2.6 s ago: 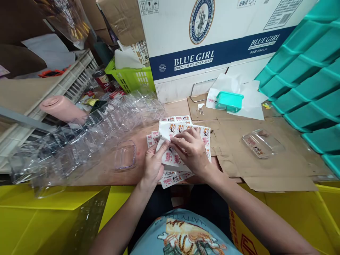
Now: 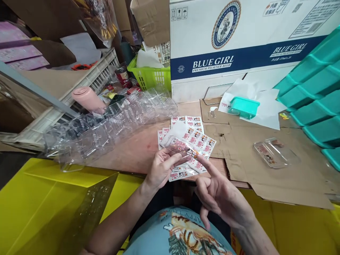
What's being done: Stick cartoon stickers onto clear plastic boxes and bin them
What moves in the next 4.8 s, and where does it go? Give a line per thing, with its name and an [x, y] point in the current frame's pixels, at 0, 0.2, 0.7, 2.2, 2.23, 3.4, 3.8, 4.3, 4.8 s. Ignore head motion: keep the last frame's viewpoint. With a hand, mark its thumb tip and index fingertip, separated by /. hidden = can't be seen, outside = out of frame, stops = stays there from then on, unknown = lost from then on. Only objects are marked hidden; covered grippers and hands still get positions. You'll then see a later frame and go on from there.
cartoon sticker sheet: [191, 142] [191, 142] [191, 142] [191, 142] [191, 142] [188, 148] [186, 147] [187, 153] [188, 149]
clear plastic box: [180, 150] [181, 150] [180, 151] [177, 148] [178, 148] [255, 143] stops
cartoon sticker: [190, 152] [188, 152] [186, 151] [183, 149] [183, 150] hidden hidden hidden hidden
left hand: [184, 155]/[184, 149] [186, 156]/[187, 152] [184, 156]/[184, 150] [176, 147]/[179, 148] [177, 147]/[179, 148] [179, 143]/[176, 125] [179, 131]/[182, 133] [181, 140]/[184, 139] [183, 136]/[183, 136]
right hand: [227, 186]/[197, 155] [221, 181]/[194, 156] [213, 177]/[191, 156] [193, 173]/[209, 148] [193, 173]/[210, 148] [189, 131]/[189, 129] [182, 129]/[181, 130] [183, 133]/[184, 137] [188, 134]/[187, 134]

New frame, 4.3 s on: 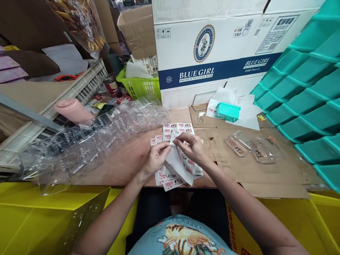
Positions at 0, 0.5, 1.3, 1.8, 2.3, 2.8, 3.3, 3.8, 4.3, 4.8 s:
cartoon sticker sheet: [180, 159] [180, 156] [185, 156] [185, 153] [178, 148] stops
clear plastic box: hidden hidden hidden hidden hidden [155, 114] [169, 117] [181, 144] [181, 156] [185, 157]
cartoon sticker: hidden hidden [190, 135] [178, 137] [182, 144] [188, 112] [192, 86] [212, 114] [198, 156] [197, 161]
left hand: [173, 147]/[176, 146] [175, 144]/[175, 143] [178, 143]/[184, 144] [172, 144]/[184, 135] [194, 170]/[188, 140] [160, 121]/[164, 109] [159, 120]/[164, 113] [180, 142]/[181, 140] [180, 153]/[181, 146] [182, 155]/[184, 148]
right hand: [175, 140]/[176, 144] [179, 141]/[178, 141] [202, 129]/[201, 132] [198, 141]/[195, 141] [189, 148]/[188, 148] [172, 125]/[187, 102] [182, 124]/[191, 97] [212, 160]/[214, 120] [214, 170]/[205, 158] [206, 164]/[207, 161]

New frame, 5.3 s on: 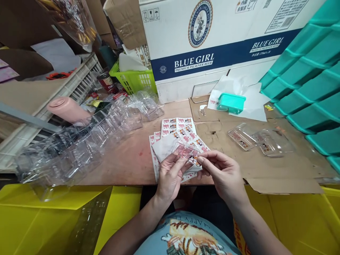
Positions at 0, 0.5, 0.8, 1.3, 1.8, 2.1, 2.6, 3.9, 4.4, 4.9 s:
clear plastic box: [184, 154] [187, 154] [187, 154] [186, 154] [186, 154] [186, 154] [185, 155] [219, 137] [206, 154] [213, 152]
left hand: [187, 158]/[185, 153] [187, 159]/[187, 153] [187, 159]/[185, 153] [188, 160]/[185, 154] [187, 161]/[184, 152] [187, 161]/[184, 153] [182, 156]/[183, 151] [215, 144]/[218, 141] [211, 154]/[212, 150] [202, 167]/[209, 163]
right hand: [200, 160]/[200, 158] [200, 157]/[199, 157] [199, 157]/[199, 157] [198, 157]/[199, 157] [197, 156]/[197, 156] [196, 155]/[196, 156] [195, 155]/[195, 157] [237, 141]/[233, 124] [215, 169]/[211, 132] [197, 167]/[223, 132]

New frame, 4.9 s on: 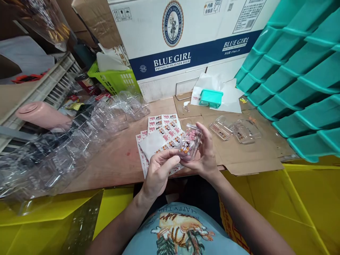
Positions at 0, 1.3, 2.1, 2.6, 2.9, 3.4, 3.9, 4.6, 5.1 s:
cartoon sticker sheet: [161, 144] [161, 144] [161, 144] [161, 144] [161, 144] [161, 144] [161, 144] [161, 144] [172, 148]
clear plastic box: [190, 144] [185, 146] [177, 142] [173, 142] [173, 142] [176, 139] [173, 139] [180, 145] [247, 100]
left hand: [180, 158]/[186, 154] [176, 154]/[179, 157] [174, 157]/[179, 153] [173, 154]/[177, 151] [173, 154]/[176, 151] [171, 152]/[175, 149] [169, 151]/[172, 148] [182, 151]/[184, 156] [170, 138]/[162, 126]
right hand: [178, 159]/[198, 125] [173, 160]/[195, 131] [178, 155]/[173, 151] [183, 141]/[180, 146] [177, 151]/[174, 147] [182, 133]/[185, 137] [174, 160]/[167, 153] [185, 142]/[183, 131] [231, 104]/[241, 91]

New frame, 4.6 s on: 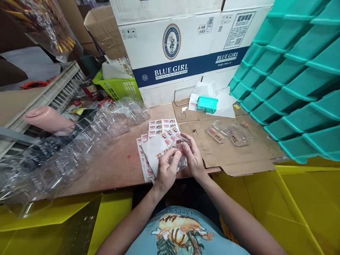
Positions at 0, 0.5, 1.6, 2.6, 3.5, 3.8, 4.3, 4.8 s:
cartoon sticker sheet: [161, 150] [172, 150] [170, 159] [158, 158] stops
clear plastic box: [180, 147] [240, 106] [244, 108] stops
clear plastic box: hidden hidden hidden hidden [132, 117] [127, 121] [151, 139] [143, 153]
cartoon sticker: hidden hidden [166, 133] [164, 139] [157, 87] [156, 98] [167, 97] [168, 122]
left hand: [182, 152]/[184, 157] [170, 141]/[163, 130] [163, 143]/[165, 143] [169, 150]/[170, 128] [134, 123]/[129, 107] [125, 131]/[112, 113] [142, 134]/[144, 136] [145, 150]/[148, 140]
right hand: [185, 144]/[182, 134] [226, 109]/[234, 98] [167, 139]/[165, 142] [170, 141]/[167, 141] [144, 114]/[157, 94] [144, 135]/[160, 104] [159, 150]/[168, 109] [172, 143]/[168, 131]

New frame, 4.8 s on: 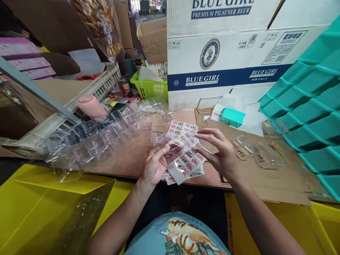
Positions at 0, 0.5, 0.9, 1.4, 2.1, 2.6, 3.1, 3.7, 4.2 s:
cartoon sticker sheet: [184, 160] [184, 160] [184, 160] [184, 160] [184, 160] [184, 160] [189, 161] [190, 150] [184, 154]
clear plastic box: [172, 149] [182, 154] [185, 153] [184, 152] [185, 151] [192, 148] [279, 131] [276, 136] [276, 136]
clear plastic box: hidden [207, 141] [207, 141] [207, 141] [207, 141] [207, 141] [207, 141] [219, 136] [223, 133]
cartoon sticker: [196, 127] [194, 154] [186, 155] [184, 154] [184, 154] [187, 154] hidden hidden hidden
left hand: [170, 148]/[172, 139] [184, 157]/[182, 148] [187, 159]/[185, 153] [186, 158]/[185, 152] [185, 159]/[183, 152] [182, 154]/[183, 155] [193, 148]/[186, 131] [183, 143]/[181, 139] [186, 138]/[184, 138]
right hand: [197, 147]/[196, 134] [204, 157]/[204, 155] [198, 158]/[197, 156] [196, 156]/[194, 155] [193, 155]/[192, 157] [190, 159]/[202, 148] [265, 133]/[283, 126] [218, 137]/[216, 135] [191, 136]/[189, 128]

